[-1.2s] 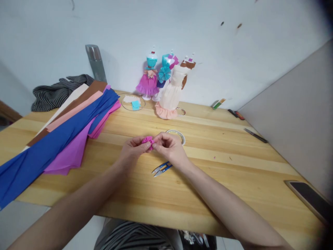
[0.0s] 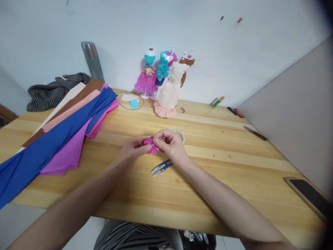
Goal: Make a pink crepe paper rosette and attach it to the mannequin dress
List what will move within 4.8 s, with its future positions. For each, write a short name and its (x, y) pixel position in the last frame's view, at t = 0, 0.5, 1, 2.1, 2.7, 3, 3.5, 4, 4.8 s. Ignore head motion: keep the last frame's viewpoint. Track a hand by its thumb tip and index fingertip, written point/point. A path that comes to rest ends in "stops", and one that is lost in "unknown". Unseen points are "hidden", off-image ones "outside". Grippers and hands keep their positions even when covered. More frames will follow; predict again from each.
left hand: (153, 145)/(156, 140) (156, 148)/(154, 144) (151, 144)/(152, 143) (148, 141)/(150, 142) (149, 142)/(148, 138) (150, 142)/(146, 132) (149, 139)/(149, 143) (155, 146)/(150, 145) (153, 145)/(150, 145)

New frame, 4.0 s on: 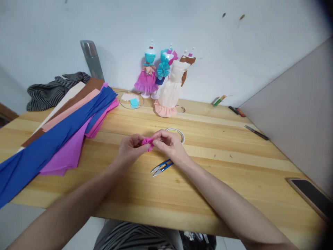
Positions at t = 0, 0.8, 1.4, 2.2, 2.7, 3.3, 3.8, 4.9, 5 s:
pink crepe paper rosette: (148, 143) (149, 145) (148, 144) (149, 145) (152, 147) (150, 147) (147, 142) (138, 136) (138, 137)
left hand: (155, 146)/(150, 145) (153, 145)/(150, 145) (154, 145)/(151, 145) (153, 148)/(150, 146) (153, 146)/(153, 147) (153, 144)/(151, 145) (150, 143)/(147, 141) (140, 136)/(138, 134) (141, 137)/(139, 135)
right hand: (151, 142)/(152, 142) (154, 139)/(153, 139) (153, 143)/(153, 138) (150, 145)/(151, 143) (153, 143)/(155, 143) (155, 140)/(153, 140) (147, 147)/(151, 147) (184, 113)/(180, 115) (185, 111)/(182, 112)

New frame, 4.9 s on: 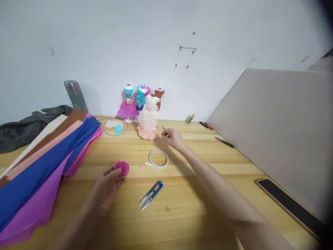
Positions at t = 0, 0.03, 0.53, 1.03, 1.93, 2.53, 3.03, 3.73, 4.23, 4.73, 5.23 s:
pink crepe paper rosette: (122, 168) (123, 169) (127, 171) (127, 171) (127, 171) (133, 177) (134, 180) stops
small pearl-headed pin: hidden hidden hidden hidden (148, 154) (135, 177) (136, 180) (136, 179) (138, 182) (137, 180) (137, 179)
left hand: (124, 168)/(122, 165) (125, 168)/(123, 166) (130, 172)/(128, 169) (128, 172)/(128, 168) (131, 171)/(131, 168) (137, 179)/(136, 175) (139, 183)/(138, 178) (137, 180)/(136, 181) (139, 182)/(139, 182) (139, 182)/(138, 181) (139, 182)/(138, 179)
right hand: (164, 136)/(161, 138) (165, 134)/(163, 135) (157, 127)/(158, 125) unknown

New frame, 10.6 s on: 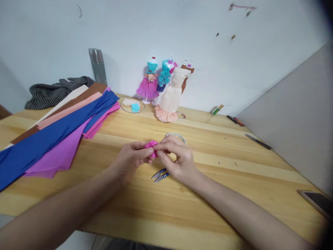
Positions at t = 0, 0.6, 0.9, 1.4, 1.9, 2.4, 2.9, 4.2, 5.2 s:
left hand: (157, 150)/(156, 151) (157, 152)/(155, 154) (158, 151)/(156, 153) (158, 153)/(157, 152) (159, 152)/(160, 149) (160, 151)/(155, 142) (159, 151)/(157, 147) (161, 154)/(158, 153) (158, 149)/(156, 150)
right hand: (160, 150)/(153, 152) (152, 151)/(156, 152) (153, 150)/(157, 152) (154, 149)/(158, 148) (156, 143)/(160, 147) (156, 145)/(159, 149) (155, 146)/(157, 149) (157, 151)/(156, 150) (152, 148)/(156, 148)

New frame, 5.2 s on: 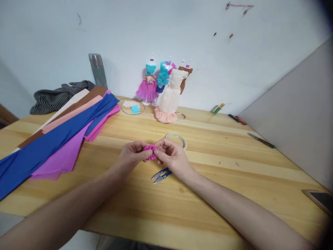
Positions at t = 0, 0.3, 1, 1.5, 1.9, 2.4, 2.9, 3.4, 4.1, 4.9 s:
pink crepe paper rosette: (151, 151) (151, 152) (152, 152) (153, 153) (154, 152) (153, 150) (151, 148) (152, 147) (150, 144) (151, 145)
left hand: (156, 151)/(154, 152) (157, 152)/(154, 154) (156, 153)/(153, 153) (158, 155)/(154, 154) (157, 153)/(157, 150) (156, 152)/(154, 149) (154, 150)/(152, 150) (156, 148)/(152, 145) (154, 142)/(152, 143) (154, 143)/(152, 144)
right hand: (150, 150)/(154, 150) (150, 150)/(155, 152) (150, 153)/(155, 154) (154, 154)/(155, 156) (152, 152)/(156, 153) (151, 151)/(156, 153) (149, 149)/(155, 152) (149, 149)/(155, 152) (153, 140)/(158, 145) (156, 139)/(159, 144)

